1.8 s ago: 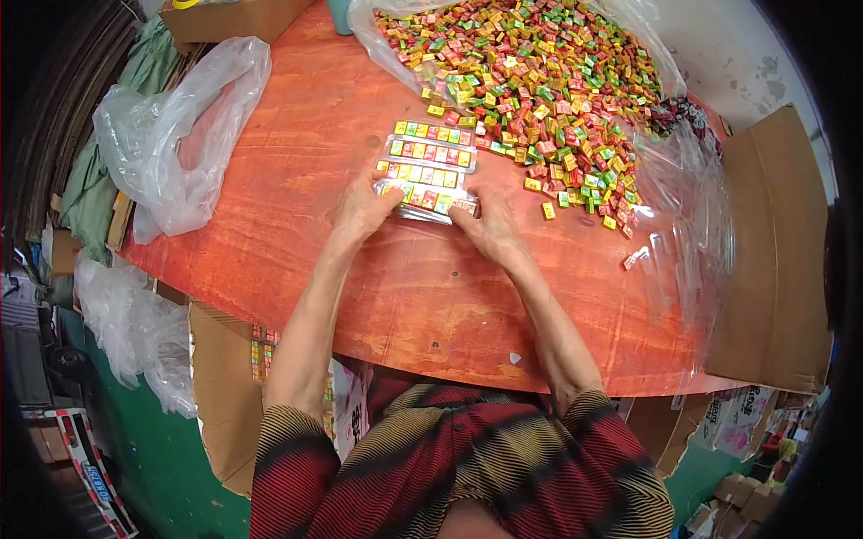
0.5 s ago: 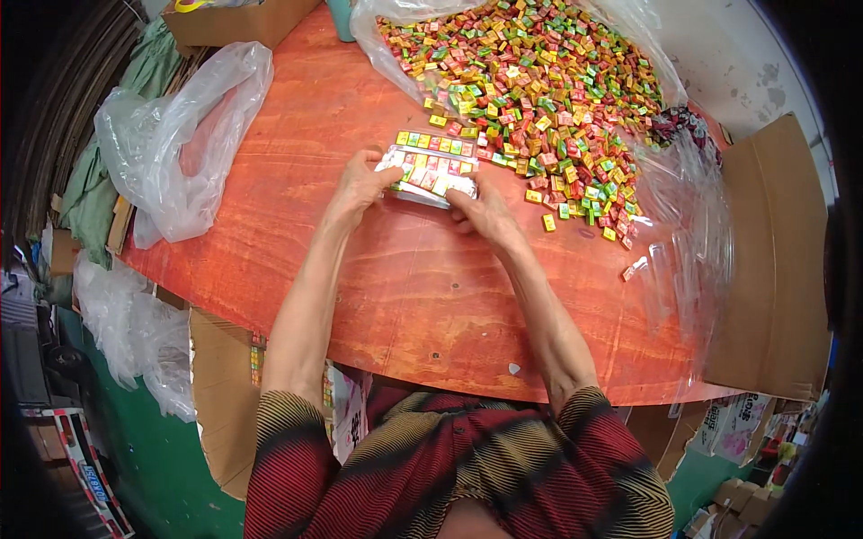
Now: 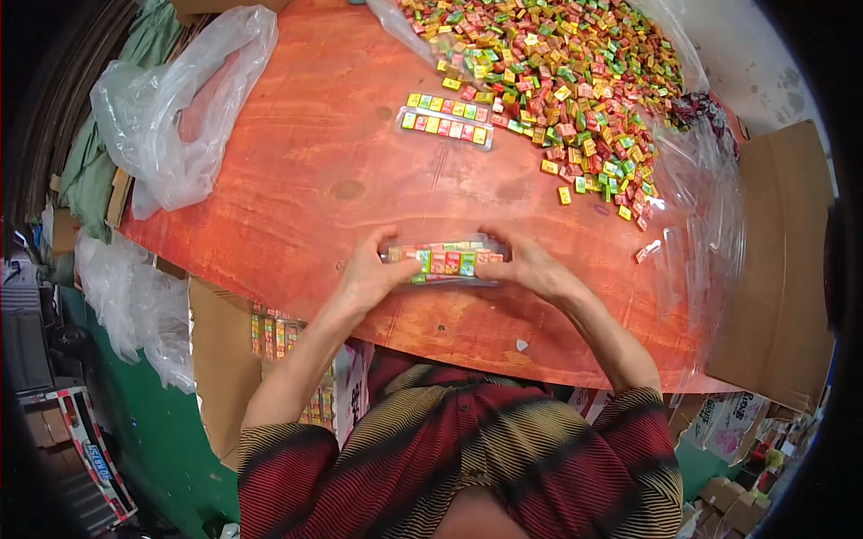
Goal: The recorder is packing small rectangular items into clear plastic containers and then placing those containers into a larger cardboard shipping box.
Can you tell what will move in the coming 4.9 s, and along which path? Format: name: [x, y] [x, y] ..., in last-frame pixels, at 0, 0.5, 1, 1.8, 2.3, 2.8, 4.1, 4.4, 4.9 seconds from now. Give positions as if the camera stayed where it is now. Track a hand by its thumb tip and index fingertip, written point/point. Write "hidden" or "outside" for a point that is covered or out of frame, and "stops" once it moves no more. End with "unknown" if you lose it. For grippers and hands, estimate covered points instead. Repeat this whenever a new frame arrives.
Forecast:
stack of filled clear candy trays: [444, 263] [448, 259] [460, 236] [409, 287] [294, 354] [290, 398] [317, 401] [318, 399] [307, 406]
left hand: [416, 262]/[395, 232] [428, 249]/[407, 210] [459, 209]/[402, 181] [418, 264]/[404, 243] [295, 346]/[296, 307] [297, 393]/[291, 380] [314, 377]/[302, 368] [318, 373]/[306, 367] [282, 380]/[274, 378]
right hand: [479, 270]/[482, 230] [483, 282]/[490, 253] [471, 275]/[478, 235] [413, 334]/[432, 257] [349, 363]/[342, 289] [376, 378]/[366, 324] [379, 391]/[368, 355] [380, 388]/[369, 356] [383, 359]/[378, 329]

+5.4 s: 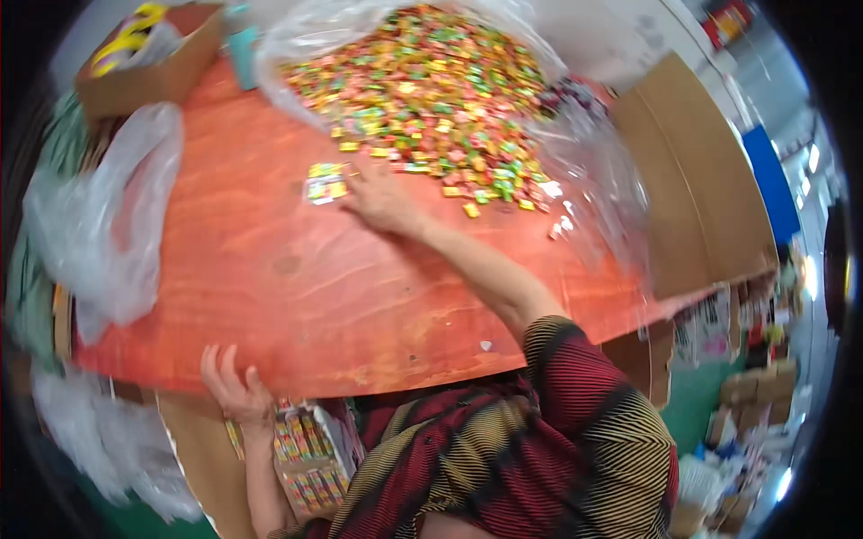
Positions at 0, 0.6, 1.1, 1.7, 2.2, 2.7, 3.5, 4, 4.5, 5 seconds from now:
clear tray filled with candies: [332, 170] [261, 235] [271, 230] stops
clear tray filled with candies: [330, 190] [264, 260] [271, 255] stops
clear plastic tray: hidden hidden [557, 265] [494, 286] [469, 306] [468, 309] [450, 332] stops
clear plastic tray: hidden hidden [546, 239] [460, 254] [462, 257] [462, 257] [432, 285] stops
clear plastic tray: hidden hidden hidden hidden [506, 284] [513, 291] [545, 277] [569, 271] stops
left hand: [247, 369]/[222, 350] [260, 259]/[246, 238] [468, 292]/[479, 258] [442, 311]/[433, 278] [439, 320]/[441, 302] [450, 306]/[444, 271] [432, 312]/[414, 279] [345, 257]/[320, 225] [369, 265]/[352, 234] [374, 186]/[379, 167]
right hand: [349, 207]/[348, 173] [362, 257]/[349, 239] [533, 278]/[550, 254] [470, 299]/[472, 266] [525, 276]/[526, 272] [557, 255]/[560, 245] [546, 291]/[544, 281] [428, 201]/[429, 168] [436, 239]/[426, 224] [413, 191]/[404, 176]

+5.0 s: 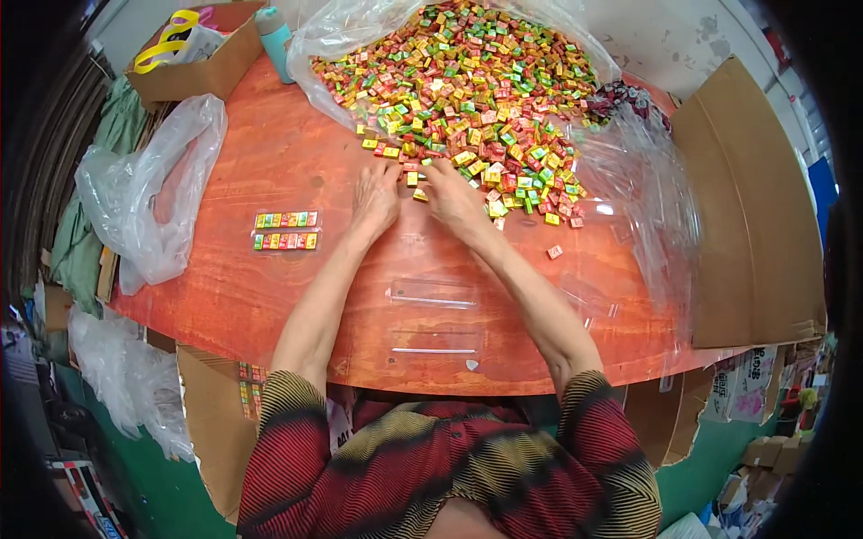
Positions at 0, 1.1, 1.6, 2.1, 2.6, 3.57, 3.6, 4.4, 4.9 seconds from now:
left hand: [396, 183]/[402, 165] [409, 215]/[390, 208] [426, 234]/[421, 199] [433, 234]/[424, 215] [429, 236]/[422, 214] [456, 239]/[456, 216] [456, 239]/[457, 216] [440, 238]/[442, 216] [447, 248]/[449, 226]
right hand: [432, 191]/[423, 176] [414, 196]/[413, 189] [472, 213]/[471, 203] [467, 224]/[472, 218] [452, 220]/[452, 217] [479, 251]/[485, 239] [477, 248]/[485, 237] [491, 246]/[493, 223] [490, 255]/[495, 239]

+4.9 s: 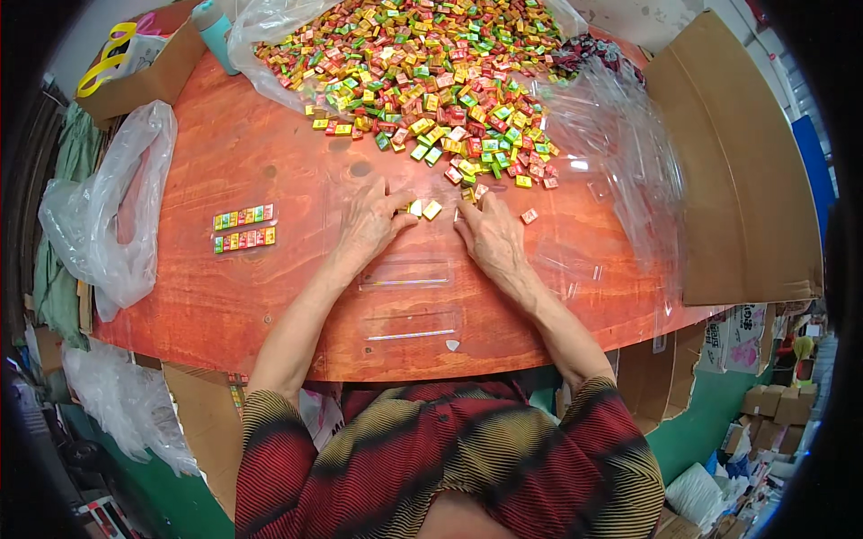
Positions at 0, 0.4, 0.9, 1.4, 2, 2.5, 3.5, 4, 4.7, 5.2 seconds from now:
row of colorful wrapped candies: hidden [428, 209] [424, 204] [426, 205] [424, 205] [423, 206] [423, 212] [415, 232] [407, 316] [407, 319]
left hand: [414, 223]/[414, 201] [418, 225]/[420, 202] [422, 221]/[419, 194] [421, 224]/[419, 197] [419, 224]/[416, 198] [416, 225]/[413, 199] [416, 227]/[421, 200] [414, 248]/[416, 226] [405, 355]/[387, 314] [408, 186]/[406, 158]
right hand: [461, 225]/[464, 208] [447, 222]/[447, 205] [442, 218]/[441, 200] [470, 193]/[476, 178] [440, 201]/[453, 197] [454, 223]/[450, 189] [441, 229]/[436, 203] [435, 244]/[430, 222] [450, 348]/[441, 321] [447, 193]/[453, 169]

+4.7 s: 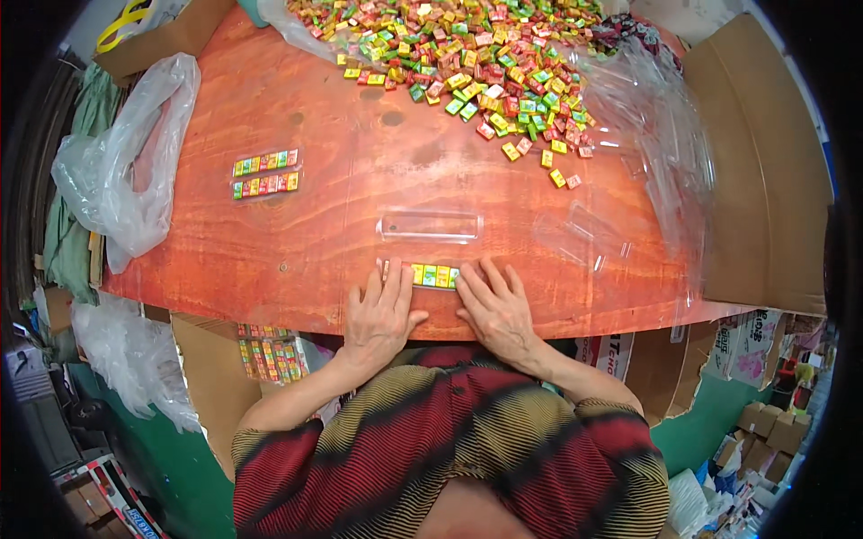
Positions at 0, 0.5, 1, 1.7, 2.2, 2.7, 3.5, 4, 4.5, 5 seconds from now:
green wrapped candy: hidden hidden hidden hidden hidden hidden [458, 155] [458, 159] [436, 161] [430, 160]
left hand: [423, 315]/[408, 271] [439, 141]/[439, 113] [427, 166]/[435, 140] [401, 157]/[405, 141] [404, 160]/[410, 143] [416, 161]/[424, 141] [432, 167]/[434, 144] [458, 173]/[464, 150] [435, 172]/[442, 150] [434, 172]/[439, 151]
right hand: [470, 312]/[463, 282] [478, 153]/[487, 128] [475, 158]/[469, 136] [430, 144]/[431, 132] [472, 126]/[472, 113] [459, 125]/[460, 120] [493, 155]/[494, 150] [492, 164]/[499, 147] [503, 157]/[500, 150] [519, 139]/[526, 136]

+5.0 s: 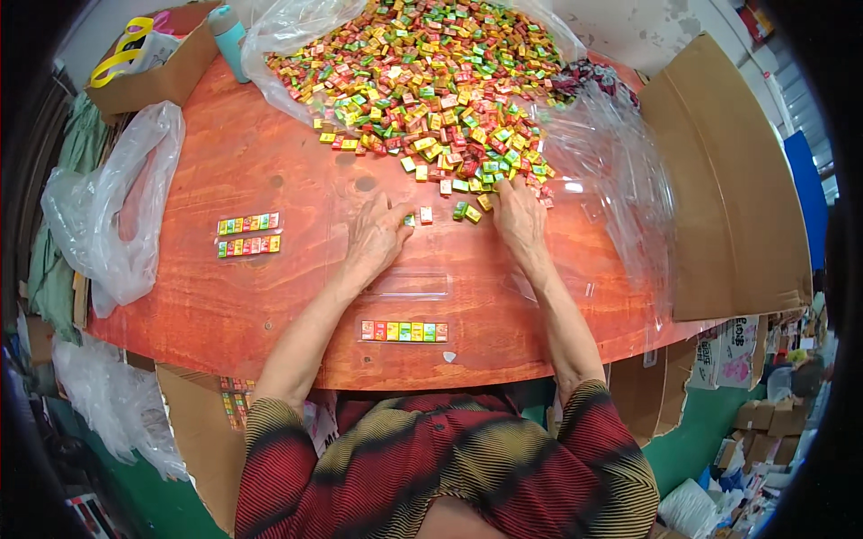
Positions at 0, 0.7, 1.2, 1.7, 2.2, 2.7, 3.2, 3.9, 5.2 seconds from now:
green wrapped candy: hidden hidden hidden hidden [474, 212] [458, 218] stops
right hand: [491, 197]/[498, 193] [451, 191]/[455, 190] [472, 205]/[469, 200] [468, 216]/[465, 210] [479, 197]/[484, 190] [464, 215]/[468, 208] [477, 216]/[483, 210] [499, 214]/[501, 213] [461, 192]/[460, 188]

